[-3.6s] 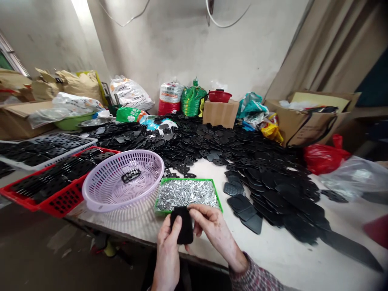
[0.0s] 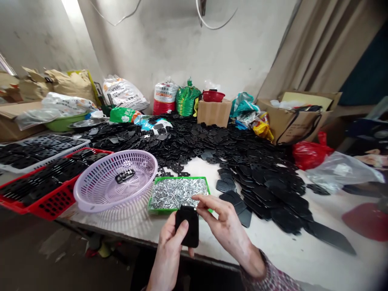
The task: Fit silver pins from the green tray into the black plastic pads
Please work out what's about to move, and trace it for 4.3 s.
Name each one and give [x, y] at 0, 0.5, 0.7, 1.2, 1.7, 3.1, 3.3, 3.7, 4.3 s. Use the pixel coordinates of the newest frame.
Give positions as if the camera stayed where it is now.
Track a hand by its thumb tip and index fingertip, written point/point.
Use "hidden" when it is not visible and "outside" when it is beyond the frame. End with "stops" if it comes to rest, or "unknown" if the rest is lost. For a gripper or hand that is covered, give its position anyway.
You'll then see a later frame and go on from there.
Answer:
black plastic pad: [187, 228] [189, 225] [189, 225] [184, 231] [171, 232] [176, 214] [175, 214] [175, 216] [122, 226]
black perforated plate: [187, 222] [188, 219] [188, 220] [182, 224] [171, 227] [176, 210] [175, 210] [174, 212] [123, 218]
silver pin: hidden hidden hidden hidden hidden [180, 203] [183, 206] [178, 205] [118, 199]
left hand: [187, 219]/[191, 213] [189, 217]/[192, 210] [190, 219]/[189, 212] [172, 218]/[178, 207] [162, 228]/[166, 212] [182, 215]/[171, 196] [182, 215]/[170, 195] [182, 218]/[174, 197] [116, 202]/[133, 201]
right hand: [199, 207]/[191, 199] [196, 203]/[196, 202] [195, 206]/[197, 207] [190, 212]/[184, 204] [183, 204]/[176, 201] [184, 203]/[180, 195] [187, 204]/[182, 191] [179, 206]/[173, 197] [123, 203]/[122, 206]

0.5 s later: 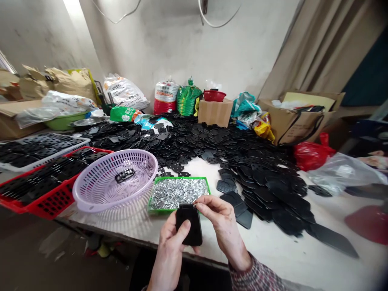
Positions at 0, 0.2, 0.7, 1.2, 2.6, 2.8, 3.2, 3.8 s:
black plastic pad: [189, 226] [190, 227] [184, 233] [171, 234] [176, 215] [175, 215] [175, 218] [121, 227]
black perforated plate: [189, 221] [189, 222] [183, 226] [171, 229] [177, 211] [176, 211] [175, 213] [122, 219]
silver pin: hidden hidden hidden hidden [181, 204] [184, 207] [178, 206] [117, 199]
left hand: [190, 218]/[192, 212] [191, 220]/[190, 213] [173, 220]/[178, 208] [162, 229]/[166, 212] [183, 216]/[171, 197] [182, 216]/[171, 196] [182, 220]/[174, 198] [115, 203]/[133, 201]
right hand: [197, 204]/[197, 204] [196, 207]/[197, 209] [190, 213]/[184, 205] [184, 205]/[177, 202] [184, 204]/[180, 196] [188, 205]/[182, 191] [179, 207]/[174, 198] [123, 203]/[121, 207]

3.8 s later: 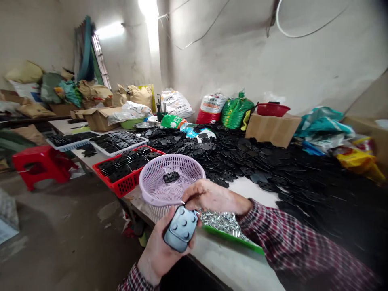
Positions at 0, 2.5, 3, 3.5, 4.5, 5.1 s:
black plastic pad: [180, 230] [178, 175] [183, 184] [179, 184] [186, 184] [186, 184]
right hand: [188, 209]/[185, 211] [168, 188]/[166, 179] [176, 173]/[174, 171] [190, 190]/[186, 192] [289, 234]/[278, 220] [281, 208]/[278, 208]

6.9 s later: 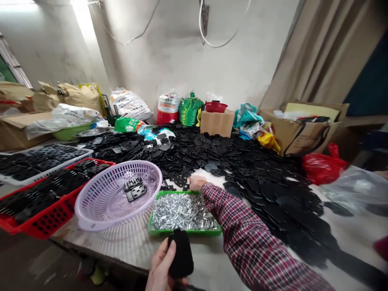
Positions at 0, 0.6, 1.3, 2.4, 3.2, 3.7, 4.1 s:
black plastic pad: [182, 246] [183, 237] [183, 241] [194, 244] [189, 253] [174, 245] [174, 244]
black perforated plate: hidden [193, 203] [187, 240] [192, 237] [189, 247] [173, 240] [173, 239]
right hand: [188, 184]/[189, 182] [196, 207]/[191, 203] [192, 237]/[189, 223] [198, 232]/[195, 224] [193, 244]/[192, 243] [205, 206]/[201, 210] [198, 209]/[198, 214]

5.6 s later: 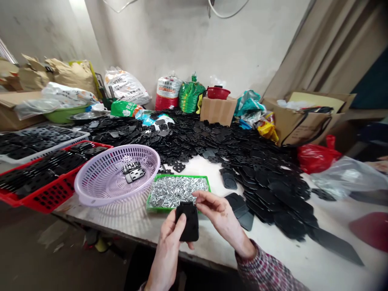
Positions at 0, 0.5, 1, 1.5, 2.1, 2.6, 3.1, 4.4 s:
black plastic pad: hidden [190, 224] [191, 225] [193, 226] [192, 225] [185, 219] [180, 229] [167, 230]
black perforated plate: hidden [189, 219] [190, 220] [192, 221] [191, 220] [184, 216] [179, 224] [165, 223]
right hand: [197, 204]/[192, 196] [197, 203]/[197, 202] [198, 204]/[198, 207] [199, 204]/[199, 210] [199, 205]/[199, 212] unknown

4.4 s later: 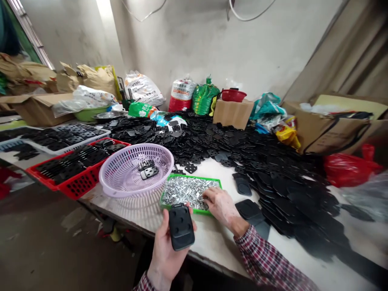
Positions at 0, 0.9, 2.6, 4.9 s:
black plastic pad: [181, 228] [192, 229] [192, 240] [151, 183]
black perforated plate: [180, 221] [192, 223] [193, 233] [149, 183]
left hand: [171, 208]/[186, 204] [195, 218]/[189, 206] [185, 220]/[194, 219] [125, 211]/[132, 207]
right hand: [205, 197]/[203, 200] [204, 202]/[202, 199] [192, 218]/[181, 211] [149, 179]/[148, 174]

